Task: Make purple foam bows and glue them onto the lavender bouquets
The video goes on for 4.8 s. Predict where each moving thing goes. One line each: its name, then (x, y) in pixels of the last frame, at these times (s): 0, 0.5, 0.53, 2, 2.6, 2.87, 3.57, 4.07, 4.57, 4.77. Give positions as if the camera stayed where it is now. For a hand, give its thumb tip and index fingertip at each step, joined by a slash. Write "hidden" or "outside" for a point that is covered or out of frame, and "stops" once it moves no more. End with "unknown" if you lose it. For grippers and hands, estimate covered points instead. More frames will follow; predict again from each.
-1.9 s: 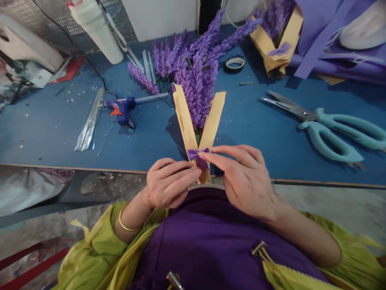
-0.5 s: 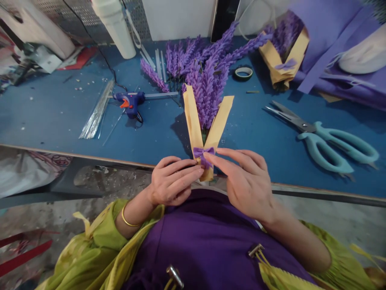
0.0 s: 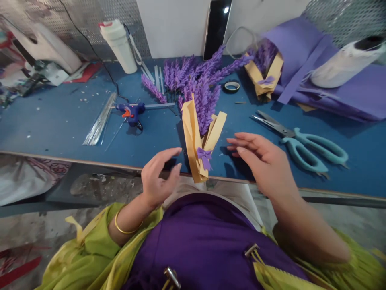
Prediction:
lavender bouquet in yellow wrap with purple bow: (202, 130) (205, 130) (205, 131) (238, 78) (228, 87) (231, 88) (236, 80) (236, 80) (234, 91) (221, 79)
left hand: (179, 165)/(181, 150) (206, 132)/(198, 131) (208, 131)/(201, 132) (229, 93)/(229, 85) (217, 91)/(222, 84) (217, 91)/(225, 85) (209, 78)/(238, 101) (220, 91)/(234, 111) (225, 96)/(237, 112) (211, 75)/(230, 96)
right hand: (237, 147)/(233, 136) (218, 128)/(215, 127) (216, 127)/(215, 126) outside (239, 26)/(244, 9) outside (259, 5)/outside outside/(255, 3) unknown

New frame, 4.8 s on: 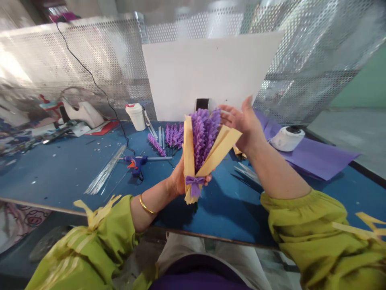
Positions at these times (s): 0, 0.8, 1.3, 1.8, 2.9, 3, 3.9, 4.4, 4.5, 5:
lavender bouquet in yellow wrap with purple bow: (202, 153) (183, 140) (204, 132) (210, 129) (207, 134) (206, 138) (215, 132) (218, 143) (218, 142) (217, 139)
left hand: (196, 148)/(210, 162) (171, 138)/(194, 140) (189, 143)/(204, 152) (206, 161)/(209, 161) (208, 163)/(207, 164) (207, 162)/(207, 163) (210, 164)/(208, 160) (214, 168)/(209, 165) (213, 169)/(209, 164) (216, 170)/(212, 166)
right hand: (240, 95)/(218, 112) (185, 189)/(184, 189) (202, 175)/(201, 177) (205, 174)/(204, 176) (204, 173)/(206, 170) (207, 171)/(208, 162) (210, 170)/(209, 162) (217, 168)/(212, 164) stops

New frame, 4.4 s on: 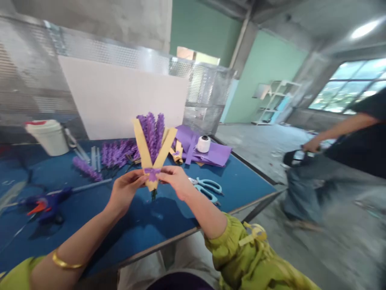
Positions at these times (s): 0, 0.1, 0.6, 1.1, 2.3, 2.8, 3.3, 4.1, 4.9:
lavender bouquet in yellow wrap with purple bow: (153, 152) (153, 152) (153, 150) (154, 151) (152, 150) (157, 148) (156, 147) (163, 145) (164, 144)
left hand: (152, 175)/(150, 173) (152, 176)/(150, 173) (155, 176)/(154, 174) (153, 177)/(150, 179) (155, 179)/(153, 176) (156, 179)/(156, 178) (159, 180)/(157, 184) (162, 184)/(158, 189) (165, 186)/(160, 190)

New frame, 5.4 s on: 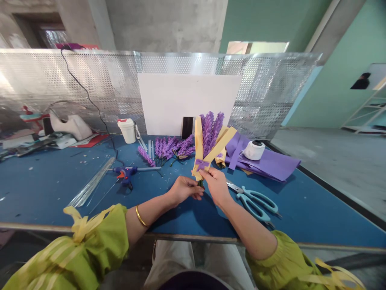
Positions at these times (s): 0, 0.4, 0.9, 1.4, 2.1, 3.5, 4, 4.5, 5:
lavender bouquet in yellow wrap with purple bow: (209, 145) (209, 146) (200, 138) (194, 144) (180, 149) (168, 153) (172, 154) (178, 154) (185, 155)
left hand: (209, 190)/(202, 193) (210, 192)/(202, 194) (205, 183)/(199, 187) (174, 150)/(186, 157) (172, 150)/(176, 151) (167, 150)/(171, 147) (175, 146)/(172, 147) (183, 146)/(180, 147) (186, 146)/(187, 146)
right hand: (199, 170)/(195, 173) (199, 170)/(195, 172) (194, 175)/(191, 174) (195, 177)/(194, 180) (185, 187)/(183, 187) (191, 183)/(189, 177) (189, 186)/(189, 175) (187, 151)/(187, 152) (194, 149)/(194, 148)

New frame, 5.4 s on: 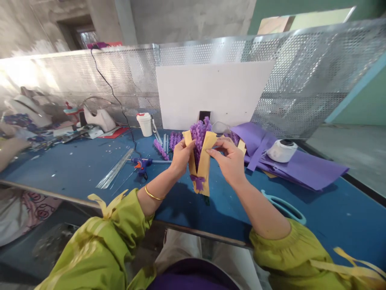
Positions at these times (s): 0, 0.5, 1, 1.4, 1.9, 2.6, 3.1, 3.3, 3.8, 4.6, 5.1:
lavender bouquet in yellow wrap with purple bow: (200, 156) (200, 158) (199, 158) (195, 155) (185, 146) (207, 136) (204, 137) (207, 136) (214, 134) (216, 132) (214, 137)
left hand: (199, 139)/(197, 140) (205, 144)/(202, 143) (204, 143)/(203, 144) (202, 144)/(197, 142) (192, 137)/(187, 134) (194, 144)/(209, 151) (200, 152)/(210, 155) (204, 159)/(214, 159) (209, 160)/(214, 163) (212, 161)/(219, 164) (210, 156)/(215, 164)
right hand: (208, 149)/(210, 147) (207, 149)/(212, 145) (205, 150)/(212, 148) (209, 149)/(210, 149) (193, 187)/(195, 188) (201, 177)/(199, 179) (200, 176)/(199, 179) (201, 175)/(201, 180) (204, 172)/(203, 175) (204, 172)/(205, 178) (203, 173)/(205, 180)

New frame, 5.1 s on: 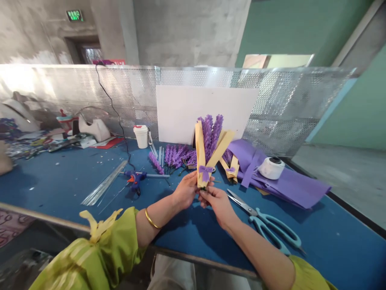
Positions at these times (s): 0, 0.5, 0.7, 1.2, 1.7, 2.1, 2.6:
lavender bouquet in yellow wrap with purple bow: (209, 151) (211, 152) (209, 148) (207, 150) (208, 148) (213, 145) (190, 155)
left hand: (206, 171)/(211, 178) (205, 170)/(211, 177) (198, 162)/(212, 173) (204, 171)/(209, 174) (204, 172)/(207, 179) (189, 157)/(198, 160) (191, 152)/(187, 151)

